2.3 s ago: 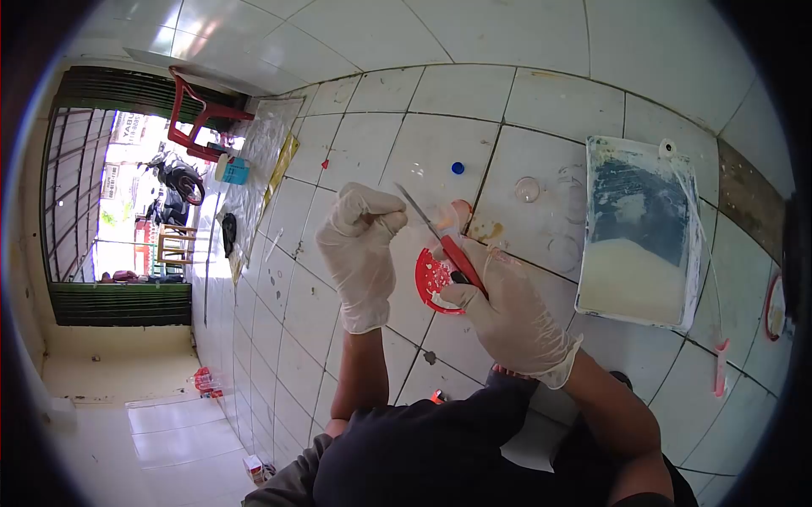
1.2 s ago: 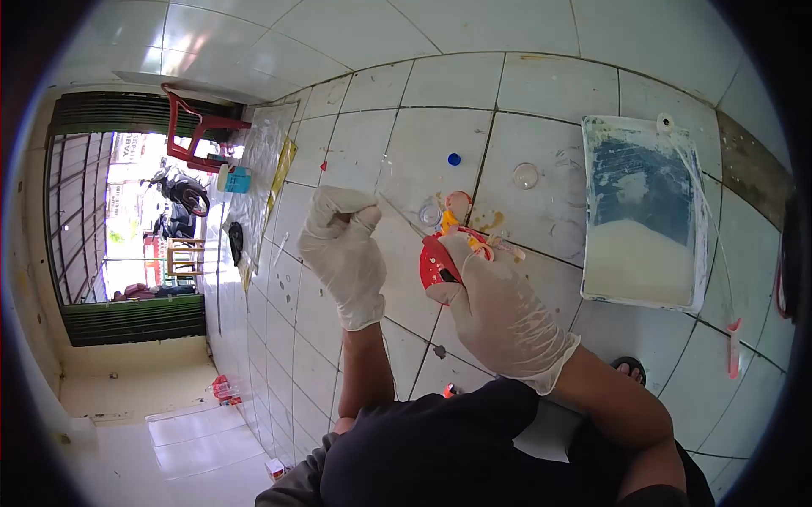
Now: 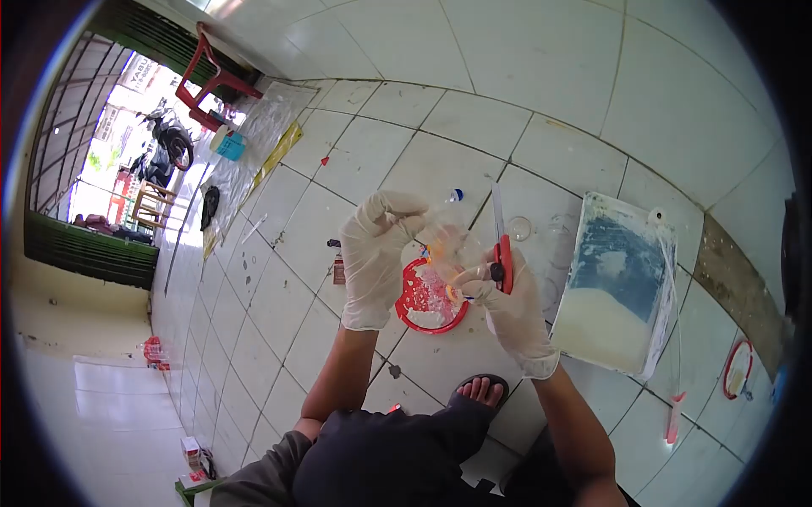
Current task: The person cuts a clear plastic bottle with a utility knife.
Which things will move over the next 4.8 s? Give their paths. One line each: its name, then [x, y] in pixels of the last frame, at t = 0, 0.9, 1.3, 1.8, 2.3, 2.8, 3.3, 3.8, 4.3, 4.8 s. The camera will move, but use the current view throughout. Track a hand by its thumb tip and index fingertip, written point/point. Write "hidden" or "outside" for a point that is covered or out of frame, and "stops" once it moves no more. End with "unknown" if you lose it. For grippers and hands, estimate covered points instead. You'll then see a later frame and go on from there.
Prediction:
red utility knife: [504, 251] [453, 281] [450, 275] [439, 273] [441, 268] [510, 254] [492, 261] [464, 283] [466, 279] [456, 277]
clear plastic bottle top: [444, 245] [425, 237] [438, 232] [437, 246] [435, 244] [425, 260] [443, 263] [437, 253] [440, 251] [448, 254]
left hand: [419, 223]/[418, 202] [399, 235]/[402, 226] [400, 234]/[403, 228] [400, 241]/[401, 234] [391, 229]/[395, 222] [381, 210]/[381, 203] [412, 227]/[413, 218] [409, 227]/[404, 222] [409, 219]/[404, 219] [417, 229]/[416, 233]
right hand: [468, 281]/[480, 264] [443, 314]/[458, 272] [444, 314]/[463, 280] [434, 320]/[454, 282] [443, 304]/[462, 286] [474, 282]/[487, 271] [457, 290]/[470, 268] [463, 316]/[474, 282] [465, 315]/[475, 289] [456, 312]/[469, 284]

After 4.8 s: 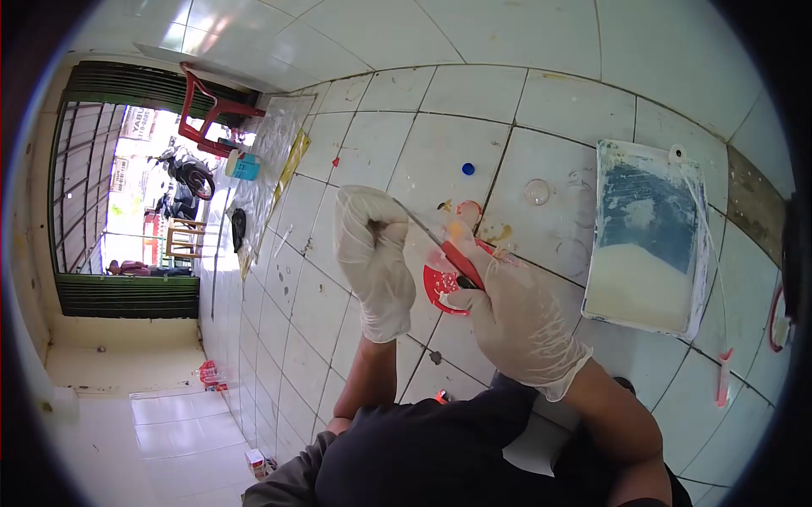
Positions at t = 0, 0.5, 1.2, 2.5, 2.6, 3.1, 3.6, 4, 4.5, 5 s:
red utility knife: [455, 257] [448, 261] [503, 235] [541, 226] [536, 227] [490, 250] [478, 258] [465, 254] stops
clear plastic bottle top: [440, 236] [447, 242] [451, 260] [496, 248] [488, 243] [440, 214] [435, 219] [443, 219] [443, 227] [444, 235]
left hand: [403, 215]/[401, 220] [392, 225]/[390, 229] [413, 214]/[411, 220] [470, 229]/[464, 218] [467, 227]/[459, 219] [415, 202]/[412, 198] [395, 213]/[407, 202] [410, 214]/[415, 212] [406, 207]/[409, 209] [406, 206]/[411, 209]
right hand: [459, 295]/[472, 262] [452, 298]/[465, 276] [465, 273]/[491, 241] [527, 254]/[517, 231] [519, 252]/[512, 238] [487, 283]/[486, 238] [472, 298]/[478, 251] [465, 293]/[478, 258] [459, 295]/[477, 265] [454, 295]/[475, 264]

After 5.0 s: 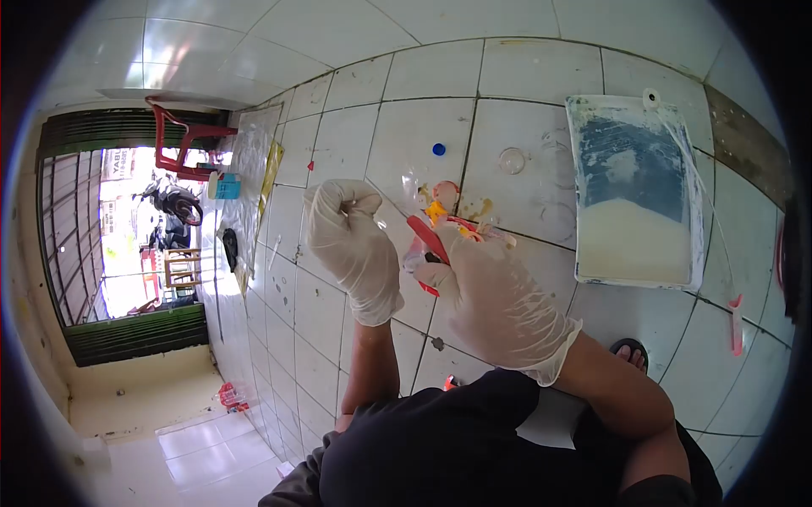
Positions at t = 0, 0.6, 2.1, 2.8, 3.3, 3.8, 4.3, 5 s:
red utility knife: [422, 233] [428, 259] [427, 250] [423, 252] [411, 252] [410, 255] [408, 261] [409, 278]
clear plastic bottle top: [406, 222] [375, 215] [386, 223] [384, 219] [380, 218] [380, 215] [375, 218] [368, 223]
left hand: [364, 199]/[367, 201] [331, 187]/[330, 189] [366, 208]/[354, 205] [350, 206]/[350, 197] [349, 226]/[347, 213] [348, 214]/[347, 214] [339, 213]/[336, 213] [322, 199]/[312, 197]
right hand: [419, 282]/[438, 247] [436, 294]/[445, 269] [421, 294]/[429, 248] [417, 290]/[431, 243] [417, 292]/[419, 258] [414, 302]/[426, 274] [406, 309]/[418, 258] [403, 320]/[414, 290]

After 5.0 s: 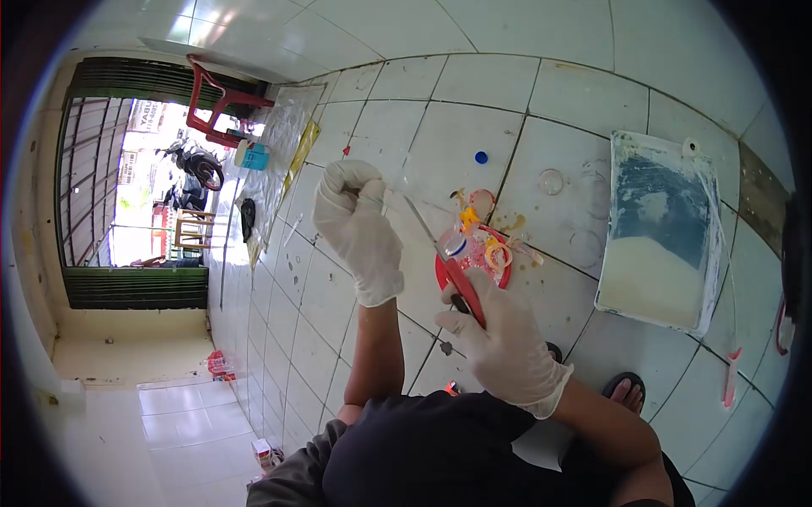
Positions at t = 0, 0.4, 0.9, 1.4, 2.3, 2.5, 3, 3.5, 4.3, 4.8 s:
red utility knife: [457, 276] [519, 232] [563, 241] [563, 241] [558, 250] stops
clear plastic bottle top: [424, 215] [466, 237] [535, 198] [502, 207] [561, 216] [638, 215] [644, 258] [675, 295] [656, 286] [631, 274]
left hand: [379, 182]/[373, 178] [425, 195]/[421, 189] [473, 209]/[474, 182] [500, 220]/[484, 171] [549, 233]/[534, 186] [591, 268]/[575, 202] [552, 333]/[566, 311] [569, 334]/[579, 321] stops
right hand: [443, 317]/[456, 289] [493, 245]/[490, 247] [565, 218]/[541, 212] [547, 233]/[551, 222] [597, 215]/[591, 211] [668, 219]/[667, 201] [658, 274]/[655, 249] [692, 307]/[692, 291] [676, 296]/[672, 279] [640, 285]/[638, 268]

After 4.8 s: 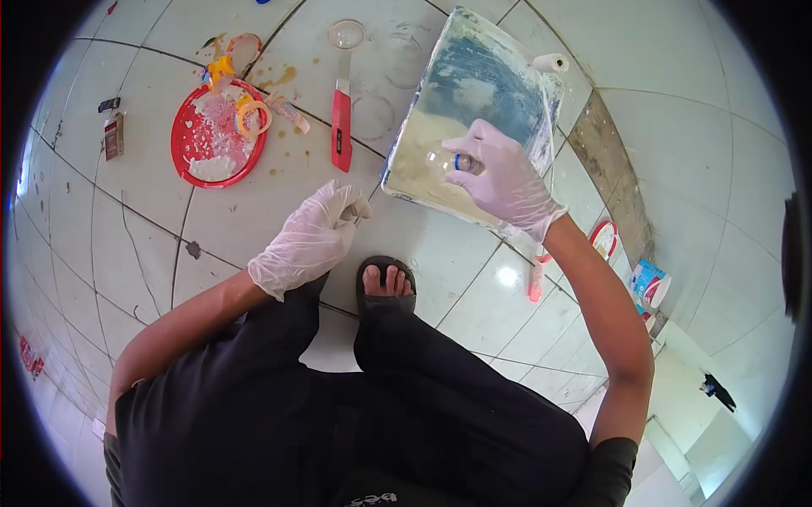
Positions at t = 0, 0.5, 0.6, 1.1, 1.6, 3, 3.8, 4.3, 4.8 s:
clear plastic bottle top: [445, 161] [476, 188] [459, 183] [480, 184] [482, 173] [497, 179] [482, 189] [482, 181] [431, 179]
paint tray: [471, 120] [471, 120] [471, 120] [471, 120] [471, 120] [452, 120] stops
left hand: [351, 221]/[363, 209] [346, 228]/[360, 215] [349, 228]/[362, 216] [344, 229]/[357, 217] [365, 201]/[372, 173] [389, 100]/[403, 81] [388, 99]/[400, 77] [384, 96]/[392, 78] [390, 97]/[395, 95]
right hand: [457, 176]/[456, 155] [495, 205]/[491, 191] [475, 200]/[474, 188] [500, 196]/[496, 181] [507, 187]/[505, 170] [506, 196]/[519, 188] [493, 200]/[502, 190] [490, 194]/[503, 185] [435, 189]/[439, 175]

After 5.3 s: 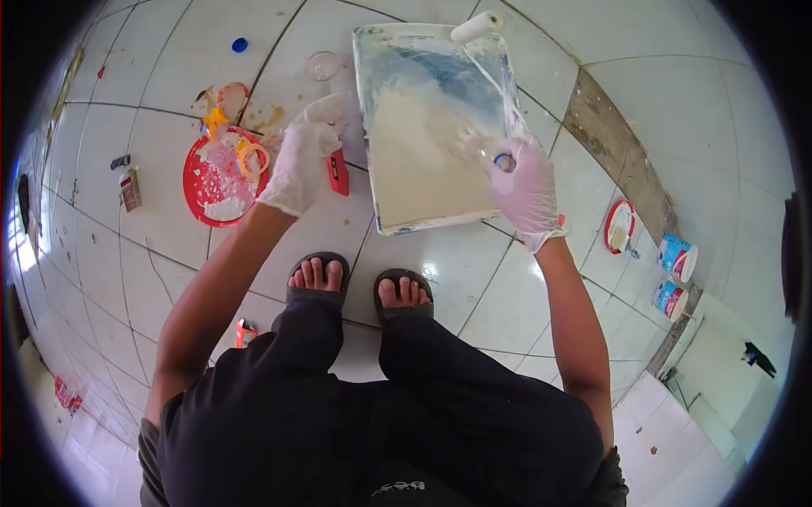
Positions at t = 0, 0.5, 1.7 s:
red utility knife: [336, 162] [336, 162] [334, 143]
clear plastic bottle top: [483, 151] [434, 130] [461, 118]
left hand: [332, 131]/[338, 100] [316, 153]/[327, 119] [334, 194]/[347, 162]
right hand: [486, 163]/[498, 152] [428, 171]/[432, 160] [486, 114]/[495, 110]

